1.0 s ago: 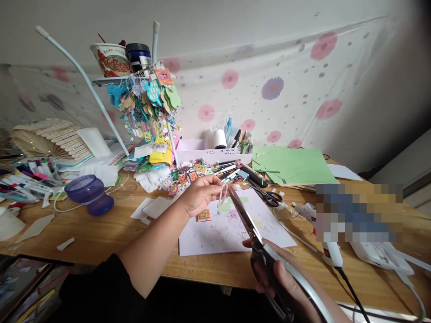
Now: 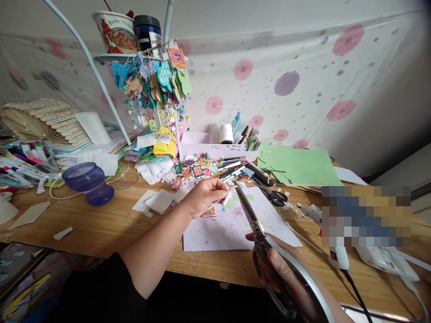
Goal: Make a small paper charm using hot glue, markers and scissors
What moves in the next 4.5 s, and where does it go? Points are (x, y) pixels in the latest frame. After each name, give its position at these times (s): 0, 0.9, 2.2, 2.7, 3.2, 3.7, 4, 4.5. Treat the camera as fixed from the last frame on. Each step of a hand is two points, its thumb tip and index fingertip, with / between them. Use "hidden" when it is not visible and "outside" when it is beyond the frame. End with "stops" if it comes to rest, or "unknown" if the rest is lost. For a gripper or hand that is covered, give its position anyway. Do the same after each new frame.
large silver scissors: (268, 249) (267, 208) stops
small orange square paper charm: (209, 213) (209, 213) (209, 213) (209, 213) (210, 212) (216, 194) (218, 194) (214, 192)
thin white paper strip loop: (228, 196) (212, 192) (218, 192) (221, 194) (223, 194) (221, 189) (223, 192) (225, 197)
left hand: (230, 194)/(224, 193) (219, 189)/(213, 191) (220, 191)/(215, 195) (224, 195)/(218, 199) (211, 213)/(205, 208) (215, 201)/(216, 191) (218, 199)/(216, 198) (217, 196)/(217, 194)
right hand: (266, 250)/(247, 238) (246, 205)/(239, 193) (218, 190)/(221, 194) (219, 194)/(223, 195) (221, 191)/(225, 195) (225, 187)/(226, 189) (226, 190)/(225, 191) (228, 198)/(221, 196)

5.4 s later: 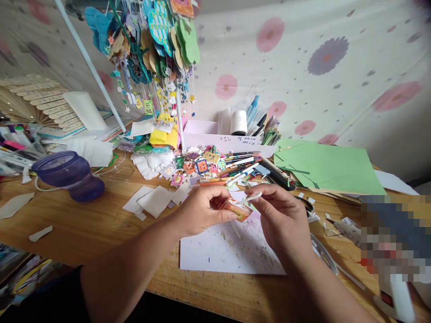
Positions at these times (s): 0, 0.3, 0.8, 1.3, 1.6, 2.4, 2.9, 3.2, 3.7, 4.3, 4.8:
small orange square paper charm: (239, 210) (237, 208) (234, 203) (231, 200) (229, 198) (231, 202) (232, 201) (231, 204) (231, 204) (230, 210) (236, 209)
thin white paper strip loop: (251, 198) (247, 199) (249, 200) (247, 200) (249, 205) (250, 206) (252, 201) (249, 203) (240, 204) (239, 207) (248, 203)
left hand: (240, 215)/(228, 210) (238, 213)/(225, 208) (238, 211)/(226, 207) (233, 205)/(226, 203) (227, 202)/(227, 200) (228, 203)/(230, 203) (234, 205)/(230, 202) (234, 209)/(230, 208) (235, 210)/(227, 208) (236, 215)/(230, 216) (237, 217)/(229, 211)
right hand: (251, 196)/(252, 194) (247, 199)/(249, 197) (246, 200)/(249, 197) (246, 200)/(248, 199) (247, 206)/(248, 205) (247, 203)/(246, 200) (249, 203)/(245, 194) (243, 202)/(242, 202) (240, 211)/(241, 198) (237, 208)/(237, 211) (246, 205)/(247, 193)

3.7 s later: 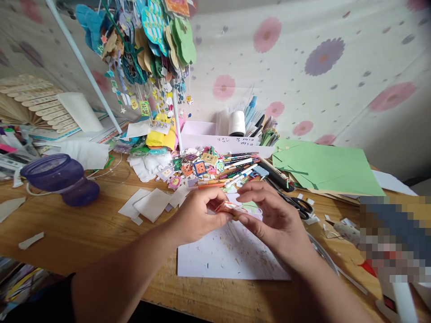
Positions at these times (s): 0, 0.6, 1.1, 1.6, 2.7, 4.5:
white hot glue gun: (385, 258) (385, 258) (385, 258) (385, 258) (385, 258) (364, 295)
small orange square paper charm: (229, 208) (228, 215) (233, 214) (234, 219) (234, 220) (226, 197)
thin white paper strip loop: (238, 208) (237, 211) (246, 207) (251, 207) (251, 209) (242, 200)
left hand: (233, 214)/(225, 212) (234, 219)/(228, 220) (236, 222)/(228, 215) (237, 226)/(228, 220) (236, 226)/(230, 220) (231, 206)/(226, 196)
right hand: (239, 216)/(239, 202) (236, 212)/(236, 215) (245, 209)/(246, 197) (248, 210)/(247, 203) (239, 210)/(238, 198) (316, 299)/(301, 244)

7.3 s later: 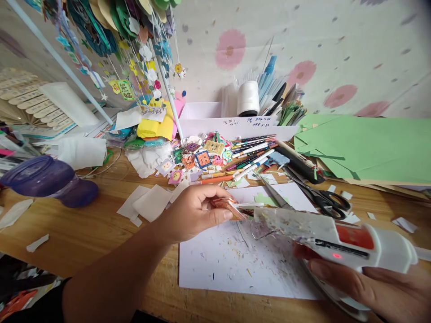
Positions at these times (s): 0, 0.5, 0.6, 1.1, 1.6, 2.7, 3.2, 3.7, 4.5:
white hot glue gun: hidden (325, 247) (324, 245) (320, 233) (339, 225) (352, 250) (343, 245) (331, 241) (357, 234)
small orange square paper charm: (228, 207) (225, 210) (225, 210) (226, 216) (228, 206) (225, 209) (227, 208) (227, 206) (222, 203)
thin white paper strip loop: (248, 205) (245, 209) (245, 209) (246, 209) (237, 183) (250, 233) (250, 228) (249, 223) (250, 221)
left hand: (235, 215)/(235, 206) (234, 217)/(230, 214) (233, 217)/(229, 216) (235, 222)/(232, 219) (235, 203)/(228, 204) (231, 213)/(238, 206) (224, 207)/(237, 205) (224, 202)/(237, 204) (233, 214)/(232, 208)

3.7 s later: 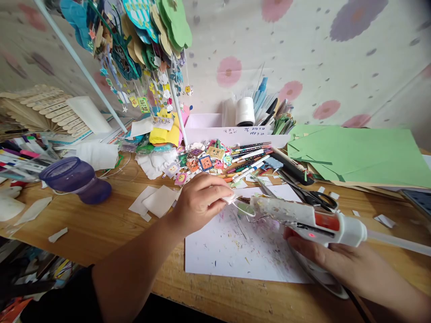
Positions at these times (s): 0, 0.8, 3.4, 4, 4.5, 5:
white hot glue gun: (308, 222) (328, 216) outside stops
small orange square paper charm: (228, 197) (223, 195) (220, 210) stops
thin white paper strip loop: (244, 208) (245, 205) (217, 196) stops
left hand: (224, 195)/(235, 195) (232, 203)/(232, 198) (197, 170)/(194, 178) (209, 186)/(205, 192) (229, 200)/(227, 203) (221, 192)/(221, 195)
right hand: (291, 238)/(281, 233) (308, 232)/(303, 233) (381, 291)/(373, 274) (242, 208)/(233, 208) (244, 208)/(241, 211) (237, 214)/(235, 218)

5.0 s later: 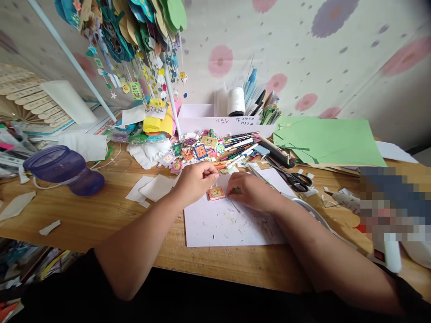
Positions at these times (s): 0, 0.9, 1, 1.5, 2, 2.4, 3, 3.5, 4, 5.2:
short white paper strip: hidden (246, 169) (248, 168) (248, 171) (242, 179) (239, 181) (242, 174) (239, 174) (233, 176) (238, 174)
left hand: (217, 175)/(216, 178) (236, 205)/(232, 205) (236, 199)/(231, 199) (172, 216)/(171, 217) (93, 233)/(105, 223) (234, 175)/(231, 179) (246, 183)/(238, 186) (238, 184)/(233, 188) (236, 172)/(233, 179) (242, 183)/(235, 187)
right hand: (230, 195)/(228, 199) (253, 159)/(257, 162) (255, 157)/(260, 160) (254, 161)/(260, 164) (249, 168)/(254, 168) (247, 169)/(250, 166) (242, 171)/(248, 165) (240, 172)/(245, 166) (240, 180)/(238, 174) (239, 169)/(240, 174)

